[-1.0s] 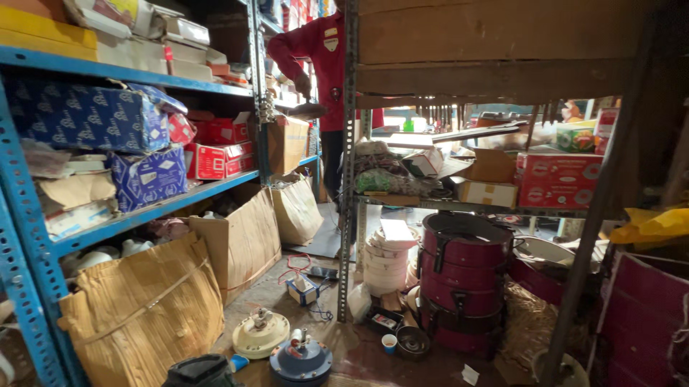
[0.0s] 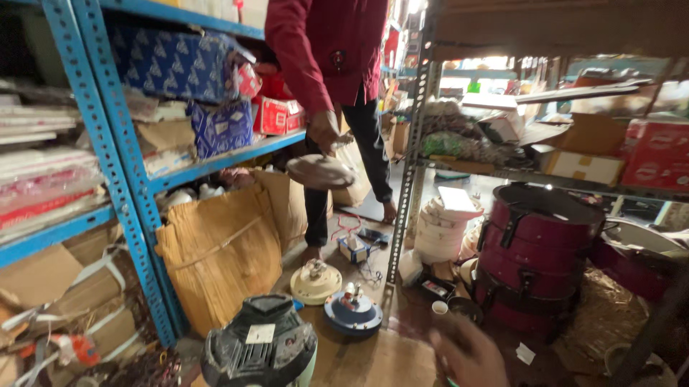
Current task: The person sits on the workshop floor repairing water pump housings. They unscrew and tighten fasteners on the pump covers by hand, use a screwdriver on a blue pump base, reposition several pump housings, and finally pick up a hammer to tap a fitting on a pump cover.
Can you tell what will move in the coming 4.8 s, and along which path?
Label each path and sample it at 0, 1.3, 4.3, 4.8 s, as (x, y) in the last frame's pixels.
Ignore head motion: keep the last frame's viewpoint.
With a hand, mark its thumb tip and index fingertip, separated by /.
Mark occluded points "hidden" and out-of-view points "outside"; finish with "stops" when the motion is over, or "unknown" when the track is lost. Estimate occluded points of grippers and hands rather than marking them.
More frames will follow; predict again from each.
dusty brown round housing with shaft: (321, 172) outside (447, 189) (416, 205)
right hand: (433, 336)/(434, 320) outside (496, 198)/(479, 203) (453, 207)/(437, 212)

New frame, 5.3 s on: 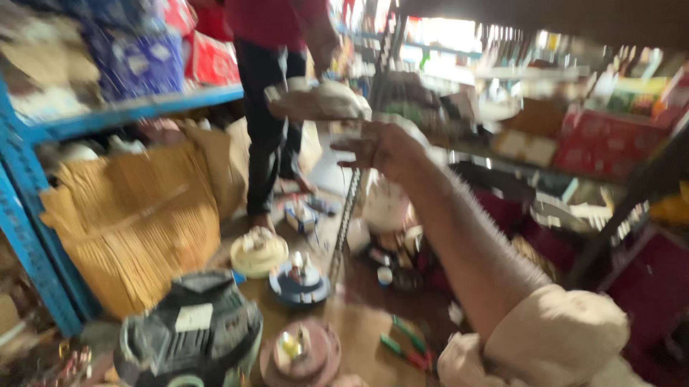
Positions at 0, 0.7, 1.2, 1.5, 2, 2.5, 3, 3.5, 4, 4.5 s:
right hand: (357, 104)/(337, 112) outside outside outside outside outside outside outside outside outside

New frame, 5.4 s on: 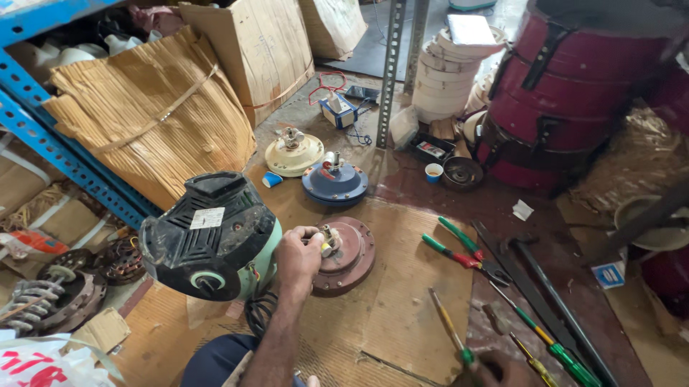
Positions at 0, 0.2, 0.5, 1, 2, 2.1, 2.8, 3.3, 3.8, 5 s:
blue round housing with white capacitor: (335, 182) (335, 182) (335, 182) (332, 181) (412, 341) (409, 341) (420, 336) (395, 337) (403, 336) (417, 346)
green-handled screwdriver with yellow shaft: (461, 344) (477, 333) (477, 333) (477, 333) (477, 333) (477, 333) (477, 333) (484, 334) (503, 339) (498, 345)
left hand: (320, 235)/(315, 231) (321, 226)/(317, 223) (329, 224)/(325, 220) (328, 212)/(327, 210) (368, 293)/(388, 309) (381, 304)/(383, 308) (386, 320)/(382, 305) (353, 304)/(356, 311) (389, 306)/(369, 304) (426, 359)/(411, 294)
right hand: (464, 356)/(472, 345) (444, 282)/(445, 272) (365, 186)/(361, 193) (348, 168)/(350, 177) (452, 362)/(444, 355) (450, 368)/(445, 355) (462, 366)/(463, 338) (505, 349)/(511, 334) (556, 355)/(544, 341) (565, 362)/(563, 340)

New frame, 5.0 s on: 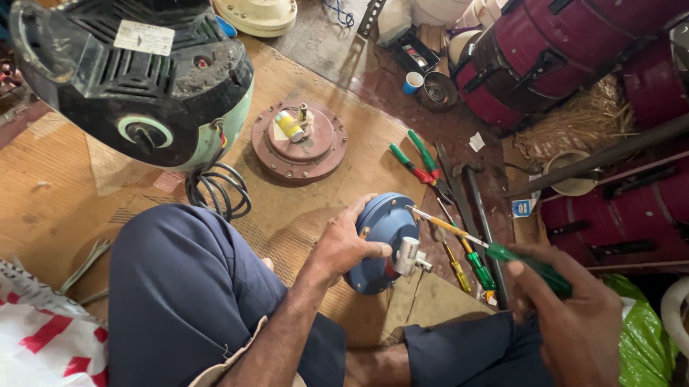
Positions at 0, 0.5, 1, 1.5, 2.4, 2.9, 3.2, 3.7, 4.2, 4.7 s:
blue round housing with white capacitor: (383, 243) (392, 245) (398, 249) (385, 248) (382, 253) (382, 254) (383, 254) (385, 255) (385, 255) (381, 251)
green-handled screwdriver with yellow shaft: (490, 248) (500, 266) (497, 290) (499, 276) (470, 272) (473, 274) (472, 272) (480, 273) (482, 272) (470, 260)
left hand: (386, 255)/(379, 198) (388, 271)/(391, 195) (385, 275)/(403, 196) (402, 249)/(380, 195) (391, 236)/(383, 202) (393, 237)/(386, 203) (394, 237)/(385, 203) (397, 241)/(391, 205) (397, 238)/(390, 204) (389, 229)/(382, 199)
right hand: (513, 266)/(513, 251) (529, 288)/(529, 271) (536, 307)/(531, 296) (530, 296)/(524, 283) (495, 292)/(492, 278) (499, 293)/(495, 279) (492, 299)/(498, 276) (505, 299)/(517, 282) (515, 281)/(510, 284) (488, 267)/(500, 262)

